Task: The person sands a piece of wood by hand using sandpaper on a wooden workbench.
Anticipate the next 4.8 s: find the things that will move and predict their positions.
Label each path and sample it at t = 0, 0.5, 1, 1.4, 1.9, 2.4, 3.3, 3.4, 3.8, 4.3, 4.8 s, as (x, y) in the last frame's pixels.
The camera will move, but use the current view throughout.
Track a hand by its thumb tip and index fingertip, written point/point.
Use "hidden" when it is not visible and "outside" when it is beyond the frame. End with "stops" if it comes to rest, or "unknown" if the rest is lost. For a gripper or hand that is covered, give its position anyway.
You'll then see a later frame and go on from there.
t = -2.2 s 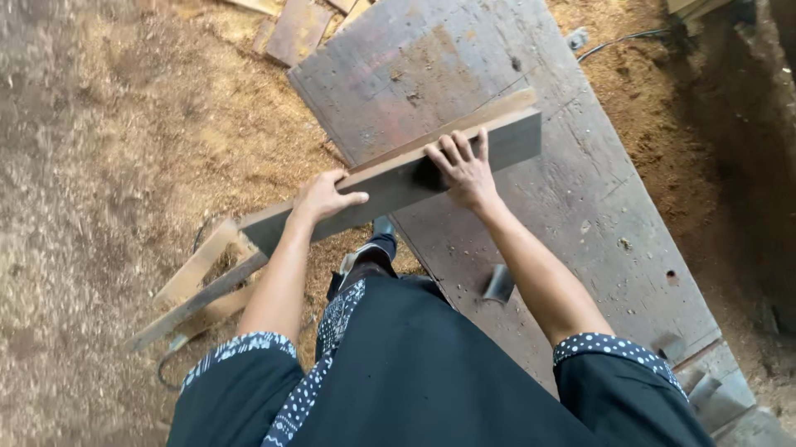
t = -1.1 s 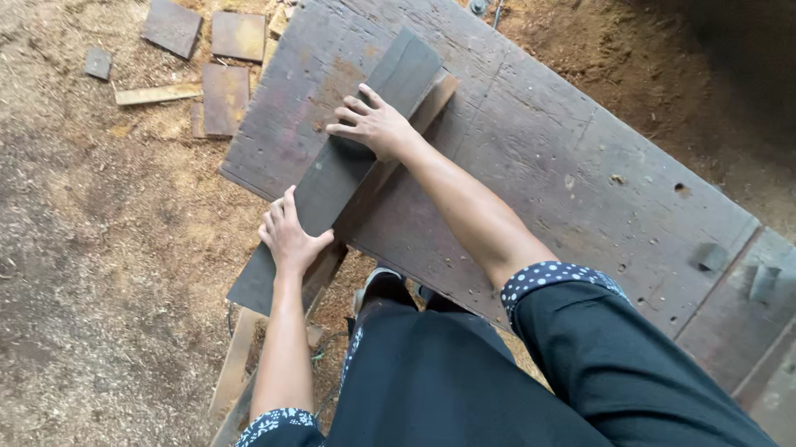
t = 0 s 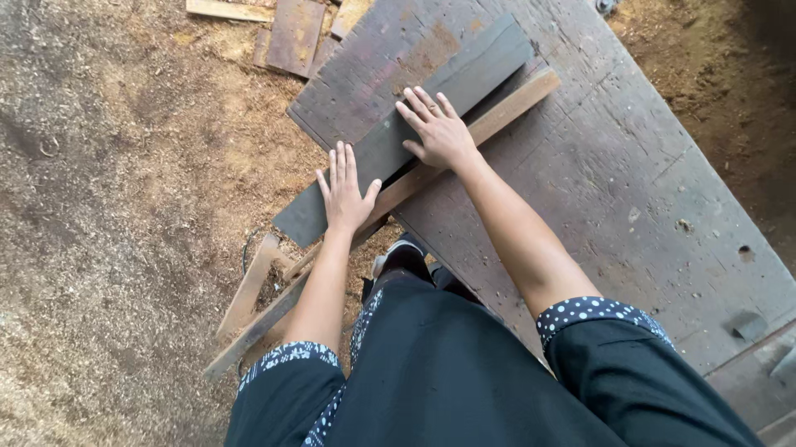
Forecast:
smooth gray plank: (404, 130) (398, 123) (736, 179) stops
weathered plank with slot: hidden hidden hidden outside outside outside outside outside outside outside (776, 285)
left hand: (378, 182)/(345, 143) (379, 182)/(351, 146) (397, 196)/(388, 164) (461, 277)/(475, 258) (617, 381)/(654, 372) outside outside outside outside outside (740, 266)/(787, 257)
right hand: (407, 142)/(401, 100) (423, 147)/(410, 112) (445, 177)/(446, 147) (545, 277)/(563, 262) (661, 432)/(694, 436) outside outside outside outside outside (789, 348)/outside

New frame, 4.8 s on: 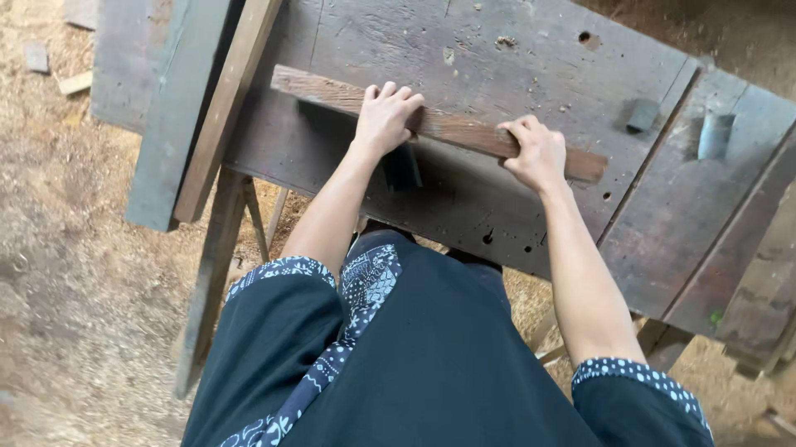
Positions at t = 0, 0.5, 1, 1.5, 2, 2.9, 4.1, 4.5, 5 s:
weathered plank with slot: (442, 125) (432, 130) (445, 136) (447, 144) (431, 190) (434, 216) (443, 217) (438, 214) (438, 206)
dark sandpaper piece: (400, 168) (400, 168) (404, 199) (510, 181) (497, 199) (539, 242) (527, 210) (531, 218) (480, 212)
left hand: (407, 133)/(419, 101) (410, 147)/(418, 115) (424, 151)/(433, 105) (429, 186)/(436, 113) (400, 208)/(425, 166) (409, 242)/(411, 188) (423, 228)/(420, 193) (405, 222)/(403, 181) (402, 223)/(397, 177)
right hand: (505, 163)/(501, 131) (485, 159)/(490, 129) (423, 202)/(419, 187) (511, 196)/(518, 180) (504, 220)/(508, 208) (520, 229)/(516, 241) (501, 215)/(498, 222) (509, 210)/(509, 216) (474, 219)/(473, 232)

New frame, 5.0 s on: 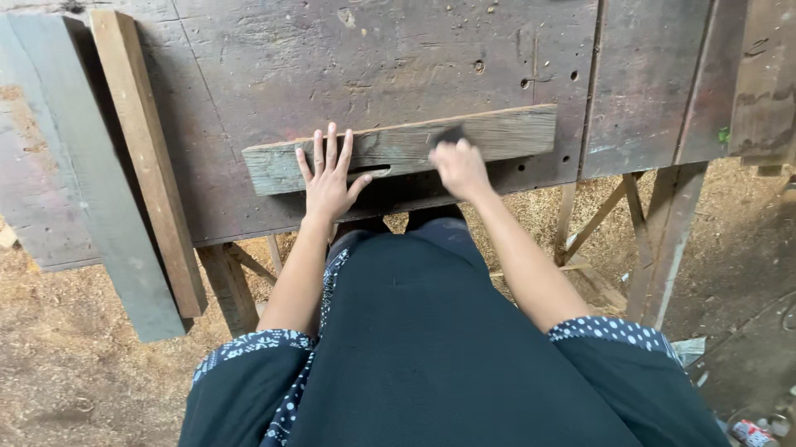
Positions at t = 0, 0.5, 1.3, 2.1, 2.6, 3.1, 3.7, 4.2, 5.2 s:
dark sandpaper piece: (448, 138) (517, 134) (462, 142) (428, 130) (410, 148) (441, 136) (410, 130) (435, 147) (459, 109)
right hand: (443, 148)/(447, 161) (499, 144)/(495, 152) (453, 157)/(462, 162) (418, 150)/(423, 155) (404, 170)/(409, 172) (423, 149)/(432, 159) (399, 158)/(408, 162) (425, 167)/(429, 169) (442, 128)/(441, 137)

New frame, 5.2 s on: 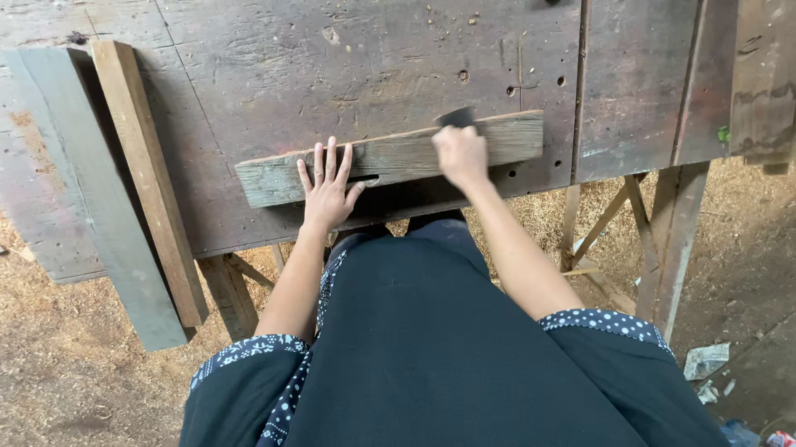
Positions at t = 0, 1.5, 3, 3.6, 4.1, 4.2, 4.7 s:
dark sandpaper piece: (455, 120) (388, 166) (467, 126) (430, 121) (419, 139) (424, 158) (473, 156)
left hand: (363, 185)/(347, 146) (346, 198)/(332, 142) (365, 195)/(337, 148) (364, 196)/(336, 146) (362, 191)/(343, 147) (363, 188)/(345, 145) (373, 189)/(355, 145)
right hand: (438, 140)/(438, 147) (377, 189)/(389, 189) (441, 135)/(447, 143) (414, 138)/(416, 140) (407, 159)/(406, 163) (413, 177)/(419, 180) (459, 170)/(465, 176)

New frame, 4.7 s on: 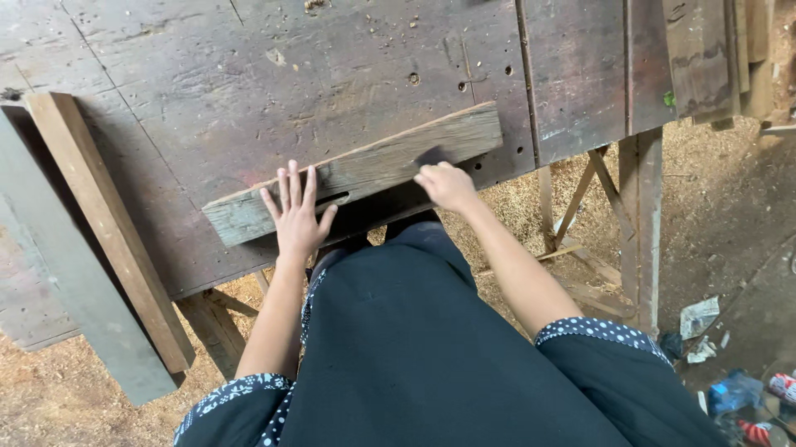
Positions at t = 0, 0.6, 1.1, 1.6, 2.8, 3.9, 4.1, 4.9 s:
dark sandpaper piece: (432, 158) (460, 124) (462, 114) (423, 137) (440, 128) (437, 151) (490, 127) (502, 136)
left hand: (336, 207)/(309, 167) (370, 187)/(353, 149) (379, 184)/(373, 147) (376, 183)/(375, 147) stops
right hand: (420, 174)/(427, 178) (440, 134)/(447, 142) (445, 126)/(443, 134) (418, 157)/(424, 164) (430, 141)/(435, 148) (420, 165)/(429, 173) (465, 128)/(463, 142) (488, 138)/(489, 155)

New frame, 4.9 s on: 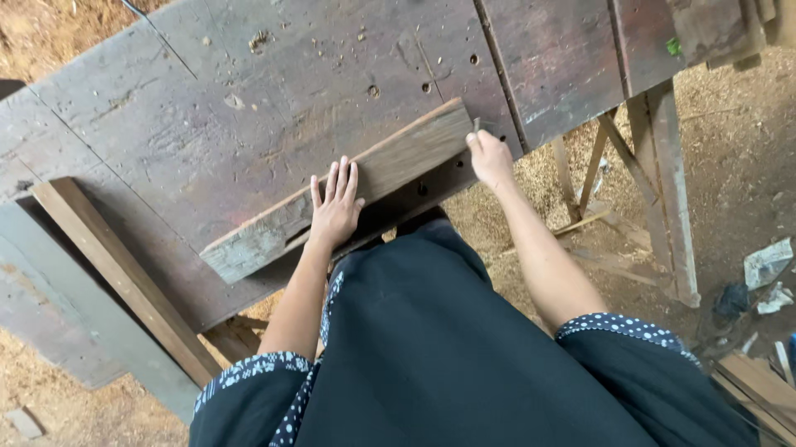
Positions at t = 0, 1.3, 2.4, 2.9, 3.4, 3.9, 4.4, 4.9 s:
dark sandpaper piece: (486, 129) (439, 122) (434, 144) (463, 118) (455, 114) (418, 110) (410, 101) (332, 150)
left hand: (361, 203)/(351, 166) (359, 204)/(350, 167) (353, 205)/(331, 170) (375, 190)/(362, 153) (390, 189)/(372, 148) (386, 204)/(364, 150) (326, 228)/(281, 185) (321, 227)/(276, 184)
right hand: (471, 133)/(476, 150) (417, 142)/(423, 151) (423, 164)/(428, 168) (440, 127)/(450, 144) (430, 123)/(439, 134) (400, 127)/(410, 136) (400, 117)/(410, 121) (336, 170)/(341, 167)

